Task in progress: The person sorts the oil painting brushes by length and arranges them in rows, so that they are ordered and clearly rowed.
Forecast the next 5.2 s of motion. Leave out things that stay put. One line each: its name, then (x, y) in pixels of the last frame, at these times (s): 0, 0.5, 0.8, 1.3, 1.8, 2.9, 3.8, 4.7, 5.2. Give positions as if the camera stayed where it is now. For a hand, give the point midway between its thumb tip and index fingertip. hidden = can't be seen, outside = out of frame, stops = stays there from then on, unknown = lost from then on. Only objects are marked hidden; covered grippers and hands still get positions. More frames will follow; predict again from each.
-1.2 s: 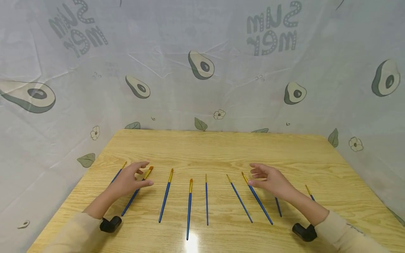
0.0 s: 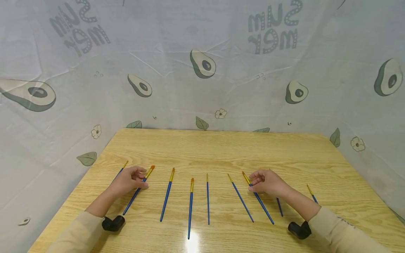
thick blue paintbrush: (139, 189) (139, 189) (139, 189) (139, 188) (138, 187) (152, 174) (186, 154) (207, 147) (214, 147)
thick blue paintbrush: (258, 197) (258, 197) (259, 195) (258, 195) (258, 195) (258, 177) (245, 156) (239, 149) (234, 149)
left hand: (152, 177) (151, 178) (151, 177) (151, 178) (149, 177) (162, 164) (192, 145) (212, 141) (217, 141)
right hand: (253, 184) (252, 186) (251, 185) (251, 185) (252, 185) (254, 166) (245, 146) (241, 140) (237, 141)

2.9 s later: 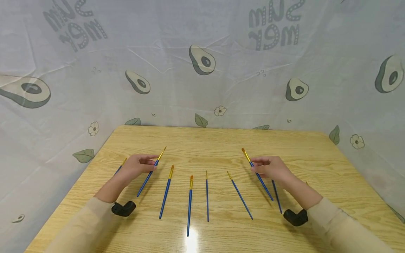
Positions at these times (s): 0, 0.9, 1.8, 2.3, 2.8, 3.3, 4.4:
thick blue paintbrush: (151, 171) (185, 151) (207, 144) (213, 145) stops
thick blue paintbrush: (258, 174) (245, 153) (238, 146) (234, 146) (230, 144) (231, 145) (229, 147)
left hand: (161, 161) (191, 143) (211, 138) (217, 138) stops
right hand: (254, 164) (245, 143) (241, 137) (236, 138) (233, 137) (233, 139) (232, 141)

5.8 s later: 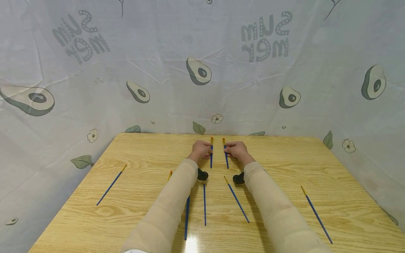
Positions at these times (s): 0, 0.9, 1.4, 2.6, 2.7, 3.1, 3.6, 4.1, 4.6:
thick blue paintbrush: (170, 175) (170, 175) (170, 175) (170, 175) (170, 175) (170, 175) (165, 197) stops
left hand: (216, 148) (216, 147) (215, 145) (191, 157) (188, 160) (177, 169) (174, 176) (175, 179) (175, 181)
right hand: (229, 146) (230, 146) (230, 145) (208, 168) (205, 172) (196, 187) (193, 194) (190, 197) (188, 200)

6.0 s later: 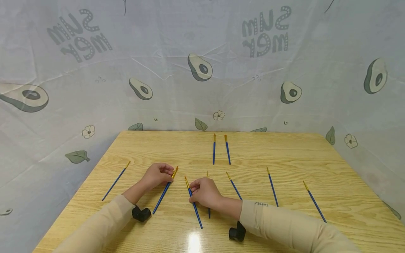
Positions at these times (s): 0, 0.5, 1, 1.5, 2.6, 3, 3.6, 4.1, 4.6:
thick blue paintbrush: (166, 190) (165, 189) (167, 186) (170, 183) (188, 166) (192, 163) (197, 155) (198, 151) (198, 149)
thick blue paintbrush: (194, 202) (193, 201) (196, 195) (201, 186) (223, 162) (234, 155) (242, 149) stops
left hand: (178, 175) (176, 173) (178, 171) (180, 168) (192, 153) (196, 150) (202, 143) (203, 139) (203, 138)
right hand: (193, 195) (193, 193) (196, 187) (202, 177) (226, 153) (237, 146) (246, 142) stops

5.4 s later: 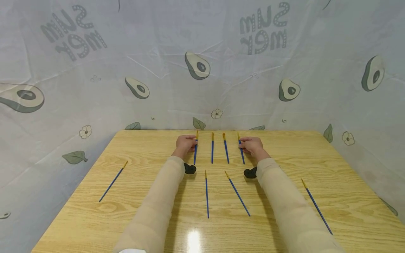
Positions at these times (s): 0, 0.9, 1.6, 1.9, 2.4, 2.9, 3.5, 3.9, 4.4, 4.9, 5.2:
left hand: (200, 139) (200, 140) (201, 141) (201, 141) (201, 141) (200, 139) (200, 140) (200, 144) (202, 154) (207, 167) (209, 175)
right hand: (244, 142) (243, 143) (243, 143) (243, 143) (244, 143) (244, 142) (244, 140) (245, 142) (244, 149) (240, 159) (238, 168)

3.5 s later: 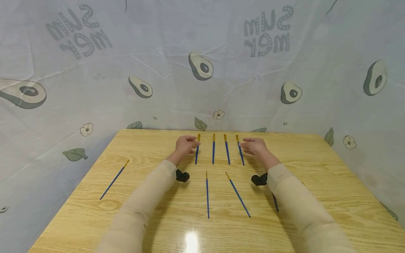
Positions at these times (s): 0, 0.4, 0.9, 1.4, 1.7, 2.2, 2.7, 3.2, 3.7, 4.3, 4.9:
thin blue paintbrush: (208, 194) (208, 194) (208, 194) (208, 194) (208, 194) (208, 194) (207, 194) (206, 194) (203, 194) (202, 192) (200, 191)
left hand: (202, 140) (202, 145) (204, 155) (208, 168) (210, 175) (212, 180) stops
right hand: (245, 141) (246, 143) (246, 151) (241, 161) (240, 169) (237, 176) (234, 181) stops

